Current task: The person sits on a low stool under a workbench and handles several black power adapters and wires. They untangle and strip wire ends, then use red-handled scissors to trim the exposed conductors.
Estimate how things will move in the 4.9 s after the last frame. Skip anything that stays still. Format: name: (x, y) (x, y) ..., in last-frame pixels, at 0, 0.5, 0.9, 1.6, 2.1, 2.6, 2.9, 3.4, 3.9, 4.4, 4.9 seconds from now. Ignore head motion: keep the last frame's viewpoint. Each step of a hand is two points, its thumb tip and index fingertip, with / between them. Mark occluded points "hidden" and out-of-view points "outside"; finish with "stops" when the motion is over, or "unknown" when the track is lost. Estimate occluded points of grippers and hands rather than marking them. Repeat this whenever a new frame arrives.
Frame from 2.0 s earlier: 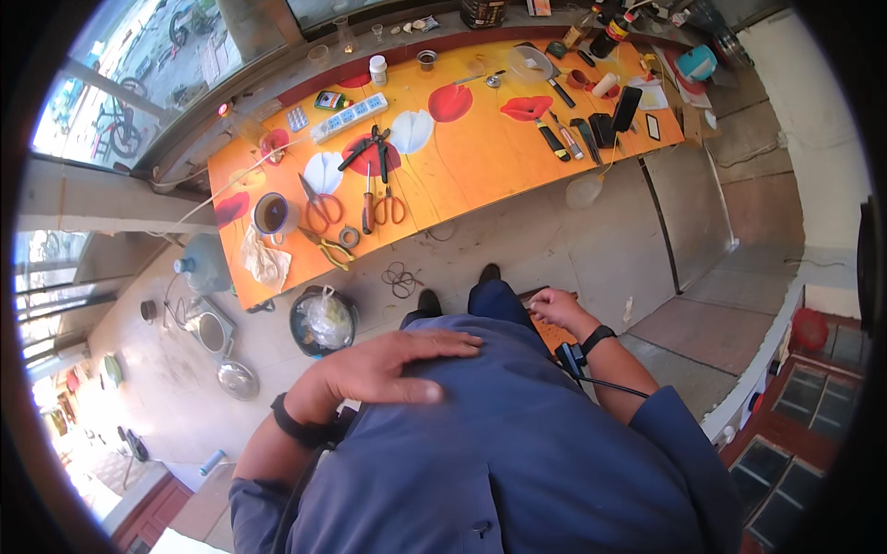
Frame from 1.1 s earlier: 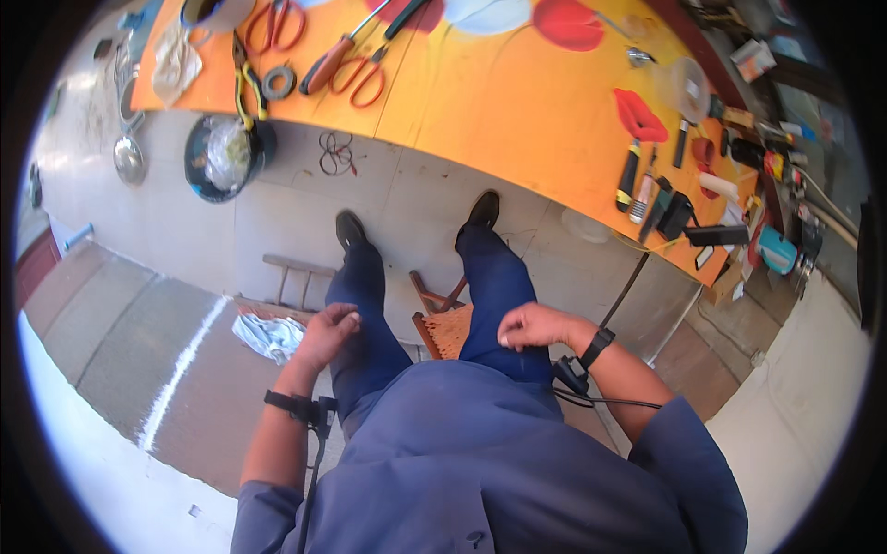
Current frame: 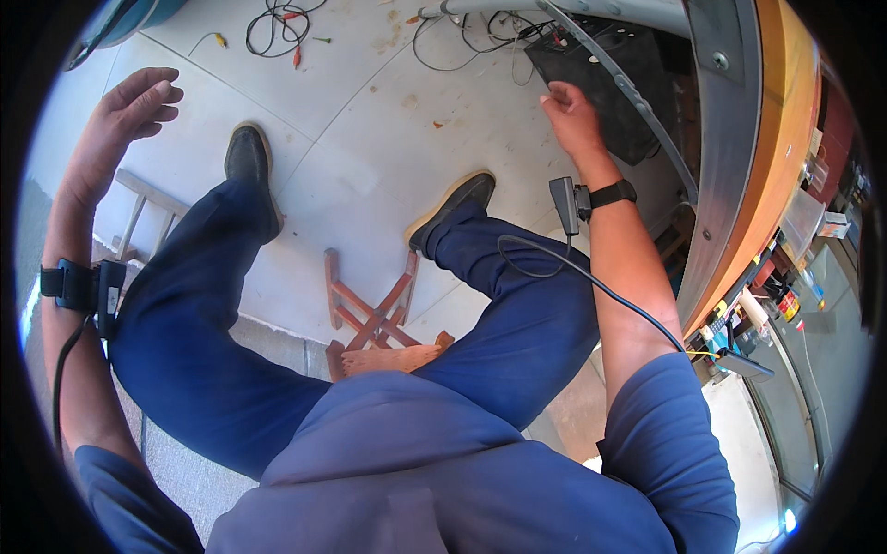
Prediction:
black speaker box: (604, 86) (593, 90) (599, 104) (611, 161) (625, 203) stops
bunch of thin speaker wires: (460, 39) (460, 39) (460, 39) (460, 39) (460, 39) (460, 39) (460, 39) (465, 110) (467, 117) (449, 112) (461, 118)
left hand: (164, 81)/(173, 73) (174, 52)/(181, 43) (175, 68)/(179, 55) (164, 89)/(165, 74) (114, 123)/(117, 99) (114, 329)/(111, 305) (125, 322)/(118, 301) stops
right hand: (542, 97)/(550, 88) (591, 53)/(617, 47) (586, 84)/(602, 65) (590, 183)/(590, 163) (555, 194)/(556, 182) (529, 136)/(525, 131) (528, 130)/(525, 124) (522, 121)/(522, 120) (526, 121)/(519, 126) (509, 121)/(505, 115) (522, 119)/(515, 121)

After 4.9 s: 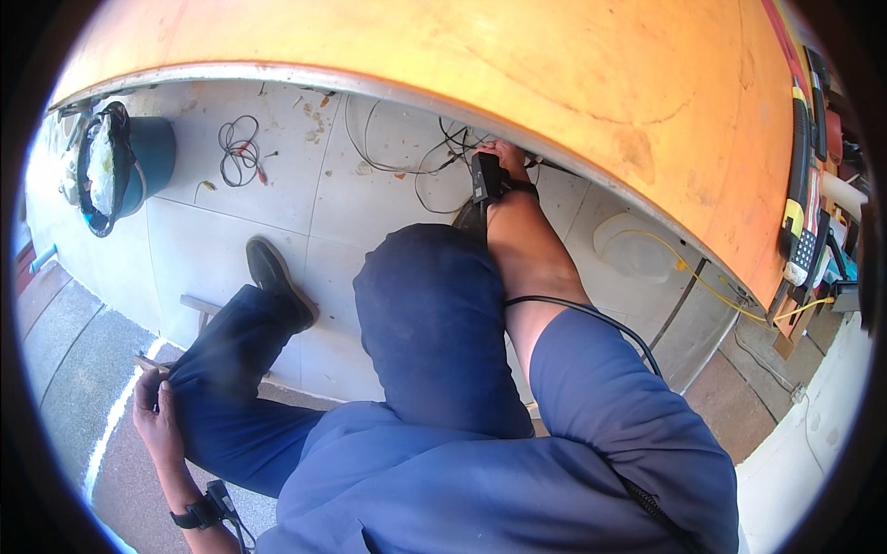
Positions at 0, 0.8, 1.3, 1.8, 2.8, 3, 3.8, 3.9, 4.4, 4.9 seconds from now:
right hand: (505, 126)/(499, 131) (508, 123)/(501, 124) (509, 120)/(502, 119) (505, 122)/(497, 125) (511, 124)/(502, 124) (512, 126)/(502, 125) (490, 130)/(487, 138) (478, 133)/(473, 138) (452, 180)/(445, 188) (522, 167)/(512, 173)

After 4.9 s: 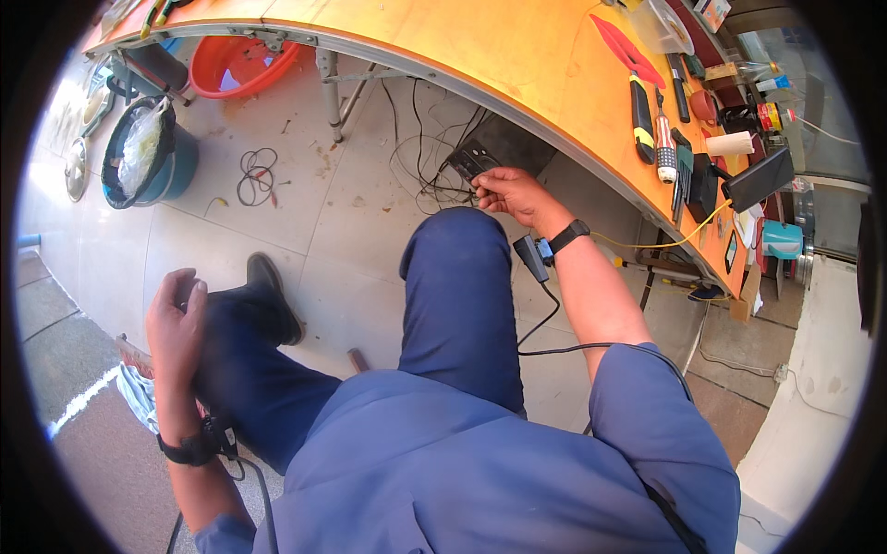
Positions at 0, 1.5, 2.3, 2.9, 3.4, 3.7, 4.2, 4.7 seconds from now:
bunch of thin speaker wires: (427, 163) (438, 168) (435, 186) stops
left hand: (198, 285)/(190, 274) (424, 247)/(420, 224) (375, 234)/(372, 213) (408, 312)/(405, 287) (417, 301)/(416, 276) stops
right hand: (480, 177)/(474, 184) (515, 187)/(514, 196) (465, 237)/(460, 244) (472, 233)/(466, 239) stops

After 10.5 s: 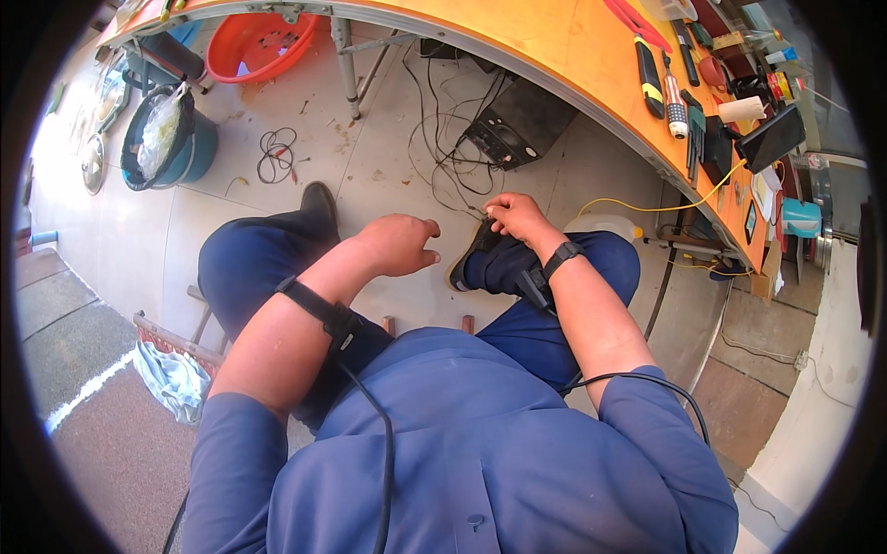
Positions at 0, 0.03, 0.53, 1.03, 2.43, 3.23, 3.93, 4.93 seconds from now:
black speaker box: (521, 123) (521, 123) (521, 123) (521, 123) (511, 126) (535, 130) (538, 131) (556, 137)
bunch of thin speaker wires: (443, 163) (443, 164) (443, 165) (439, 161) (422, 176) (408, 174) (407, 174) (401, 165)
right hand: (488, 208)/(486, 210) (488, 208)/(486, 209) (485, 215)/(481, 215) (478, 206)/(473, 208) (528, 133)/(514, 115) (558, 175)/(539, 165) (555, 178)/(546, 162) (582, 181)/(570, 173)

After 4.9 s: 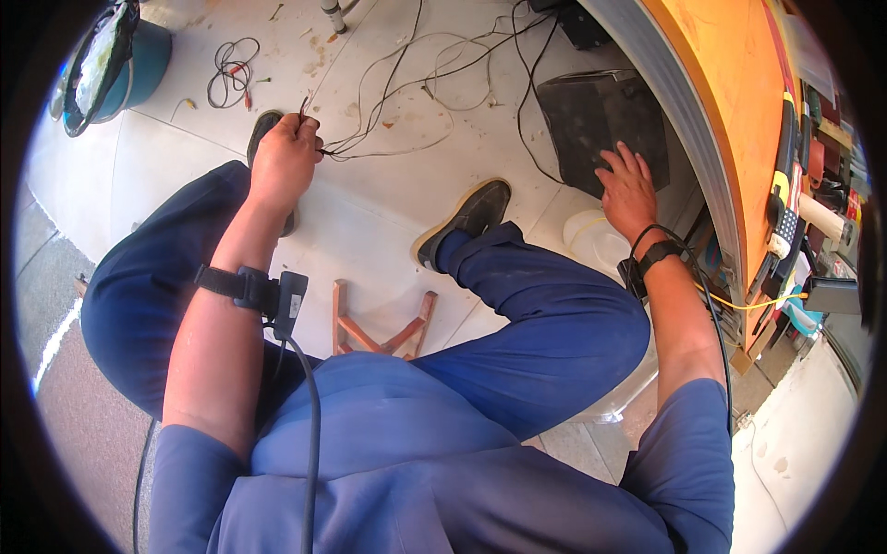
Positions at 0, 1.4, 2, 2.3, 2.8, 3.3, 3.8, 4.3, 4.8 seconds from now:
bunch of thin speaker wires: (381, 111) (380, 115) (376, 110) (381, 109) (390, 106) (423, 108) (441, 136) (431, 136) (440, 109)
dark grey power cord: (523, 111) (523, 111) (523, 111) (437, 50) (440, 97) (483, 169) (502, 164) (560, 151) (509, 197)
left hand: (314, 119)/(317, 129) (330, 133)/(331, 145) (326, 100)/(331, 110) (332, 104)/(338, 114) (357, 116)/(361, 127) (502, 155)/(498, 169) (496, 257)/(488, 248) (464, 246)/(458, 238) (429, 125)/(454, 150)
right hand: (613, 187)/(601, 172) (521, 64)/(541, 46) (506, 59)/(523, 53) (510, 61)/(510, 68) (497, 128)/(505, 142) (518, 232)/(525, 228) (510, 89)/(484, 98) (578, 98)/(560, 94) (519, 199)/(504, 203)

